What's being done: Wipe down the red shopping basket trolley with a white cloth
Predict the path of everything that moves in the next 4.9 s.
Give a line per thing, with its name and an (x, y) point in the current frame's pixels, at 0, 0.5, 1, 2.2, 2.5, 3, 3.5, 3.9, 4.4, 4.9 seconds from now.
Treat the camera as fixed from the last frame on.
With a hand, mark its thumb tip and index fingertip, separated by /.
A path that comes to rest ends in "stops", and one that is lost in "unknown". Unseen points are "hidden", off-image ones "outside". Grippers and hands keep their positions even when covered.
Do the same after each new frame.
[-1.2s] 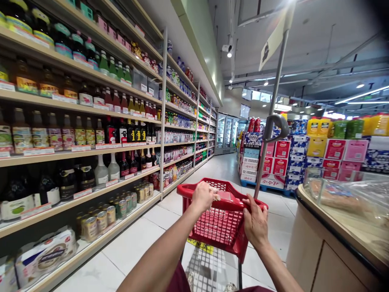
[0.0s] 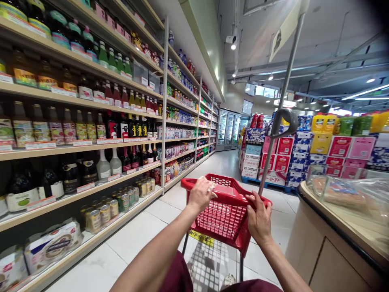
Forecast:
red shopping basket trolley: (220, 211) (220, 213) (220, 212) (220, 211) (218, 208) (197, 212) (198, 219) (201, 218) (207, 220) (210, 220)
white cloth: (210, 187) (232, 193) (230, 193) (202, 190) (223, 204) (208, 213) (211, 215) (217, 215) (205, 218) (174, 216)
left hand: (218, 190)/(220, 187) (233, 200)/(233, 195) (232, 201)/(234, 195) (204, 187)/(202, 189) (222, 205)/(224, 198) (214, 208)/(218, 204) (208, 213)/(211, 210) (215, 213)/(218, 209) (204, 215)/(206, 216) (183, 211)/(187, 211)
right hand: (251, 208)/(253, 193) (249, 208)/(252, 192) (249, 208)/(252, 193) (250, 207)/(250, 195) (257, 194)/(253, 189) (246, 203)/(238, 197) (254, 200)/(253, 191) (258, 201)/(257, 190) (269, 205)/(270, 192) (239, 219)/(236, 207)

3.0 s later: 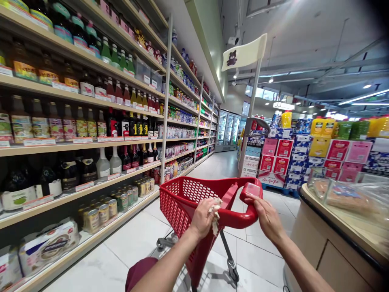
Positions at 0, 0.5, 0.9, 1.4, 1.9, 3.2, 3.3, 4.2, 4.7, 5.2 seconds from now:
red shopping basket trolley: (204, 213) (203, 220) (206, 219) (212, 222) (215, 222) (214, 221) (215, 220) (220, 222) stops
white cloth: (215, 214) (217, 216) (223, 216) (210, 218) (178, 217) (246, 213) (261, 214) (277, 224) (260, 259) (263, 228)
left hand: (221, 208)/(225, 205) (213, 213)/(216, 211) (220, 214)/(223, 209) (209, 216)/(211, 216) (187, 211)/(191, 211) (183, 208)/(186, 206) (184, 207)/(186, 205) (186, 207)/(186, 209) (182, 205)/(182, 207) (182, 207)/(181, 207)
right hand: (255, 204)/(245, 198) (261, 200)/(259, 191) (264, 202)/(263, 191) (276, 206)/(276, 193) (246, 220)/(242, 208) (255, 220)/(243, 209) (266, 217)/(255, 204) (275, 234)/(270, 223) (270, 256)/(258, 247) (262, 240)/(255, 231)

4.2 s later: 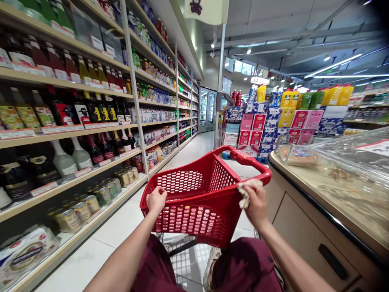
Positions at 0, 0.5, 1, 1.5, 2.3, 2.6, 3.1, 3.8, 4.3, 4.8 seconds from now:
red shopping basket trolley: (199, 200) (200, 200) (199, 200) (195, 198) (193, 202) (192, 203) (193, 201) (197, 196) stops
white cloth: (246, 192) (234, 222) (235, 198) (205, 204) (165, 226) (158, 237) (140, 220) (162, 223) (174, 221) (185, 212)
left hand: (165, 193)/(165, 195) (161, 192)/(161, 194) (161, 193)/(160, 194) (162, 192)/(156, 194) (148, 196)/(143, 199) (141, 199)/(136, 202) (135, 203)/(132, 205) (163, 223)/(165, 218) (150, 218)/(155, 202) (149, 215)/(155, 200)
right hand: (244, 201)/(241, 192) (241, 218)/(231, 214) (234, 207)/(229, 202) (207, 203)/(201, 201) (165, 227)/(161, 230) (151, 234)/(146, 238) (146, 231)/(141, 232) (166, 237)/(161, 221) (172, 222)/(170, 224) (189, 214)/(183, 211)

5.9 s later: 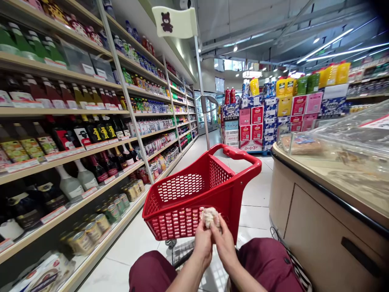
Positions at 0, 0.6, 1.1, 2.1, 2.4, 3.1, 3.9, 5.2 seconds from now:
red shopping basket trolley: (198, 196) (198, 196) (198, 197) (200, 200) (199, 199) (199, 204) (200, 199) (198, 196)
white cloth: (210, 217) (232, 203) (249, 173) (230, 213) (217, 212) (160, 225) (193, 226) (228, 204)
left hand: (216, 226)/(209, 216) (227, 220)/(229, 216) (188, 214)/(189, 199) (184, 215)/(189, 198) (173, 222)/(179, 202) (146, 243)/(144, 222) (167, 224)/(169, 204) (198, 216)/(203, 197)
right hand: (212, 225)/(215, 212) (241, 207)/(233, 195) (249, 186)/(245, 176) (235, 206)/(224, 204) (219, 210)/(211, 210) (160, 233)/(156, 230) (192, 227)/(187, 222) (238, 205)/(231, 203)

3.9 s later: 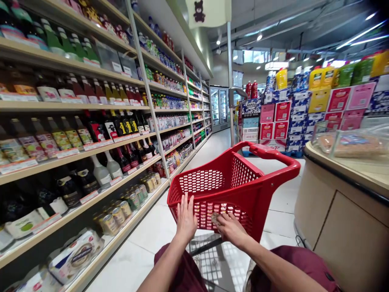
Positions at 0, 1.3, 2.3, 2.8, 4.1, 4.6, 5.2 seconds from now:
white cloth: (216, 219) (256, 202) (247, 176) (248, 178) (232, 182) (237, 184) (268, 172)
left hand: (190, 214)/(192, 195) (222, 210)/(228, 192) (218, 210)/(222, 190) (220, 212)/(223, 191) (221, 213)/(221, 192) (222, 215)/(220, 193) (217, 216)/(213, 193)
right hand: (215, 220)/(209, 215) (268, 204)/(259, 200) (259, 175)/(249, 174) (260, 177)/(252, 173) (242, 187)/(232, 184) (244, 184)/(237, 181) (268, 175)/(258, 169)

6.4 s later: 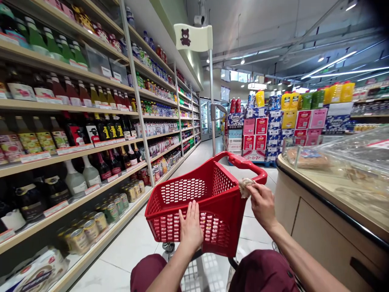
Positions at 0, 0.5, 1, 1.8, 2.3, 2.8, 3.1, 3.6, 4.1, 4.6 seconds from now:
white cloth: (246, 187) (236, 205) (220, 216) (168, 224) (153, 225) (198, 208) (185, 210) (163, 213) (153, 214) (171, 214)
left hand: (196, 230)/(197, 205) (196, 231)/(197, 206) (192, 230)/(195, 207) (153, 243)/(155, 220) (142, 253)/(144, 227) (156, 238)/(159, 216) (189, 211)/(190, 199) (165, 215)/(168, 205) (149, 217)/(154, 203) (167, 223)/(171, 208)
right hand: (250, 203)/(244, 195) (245, 212)/(238, 209) (224, 218)/(217, 215) (171, 234)/(165, 229) (153, 237)/(149, 231) (199, 207)/(195, 204) (193, 211)/(189, 196) (217, 211)/(205, 197) (215, 213)/(205, 200) (213, 214)/(204, 202)

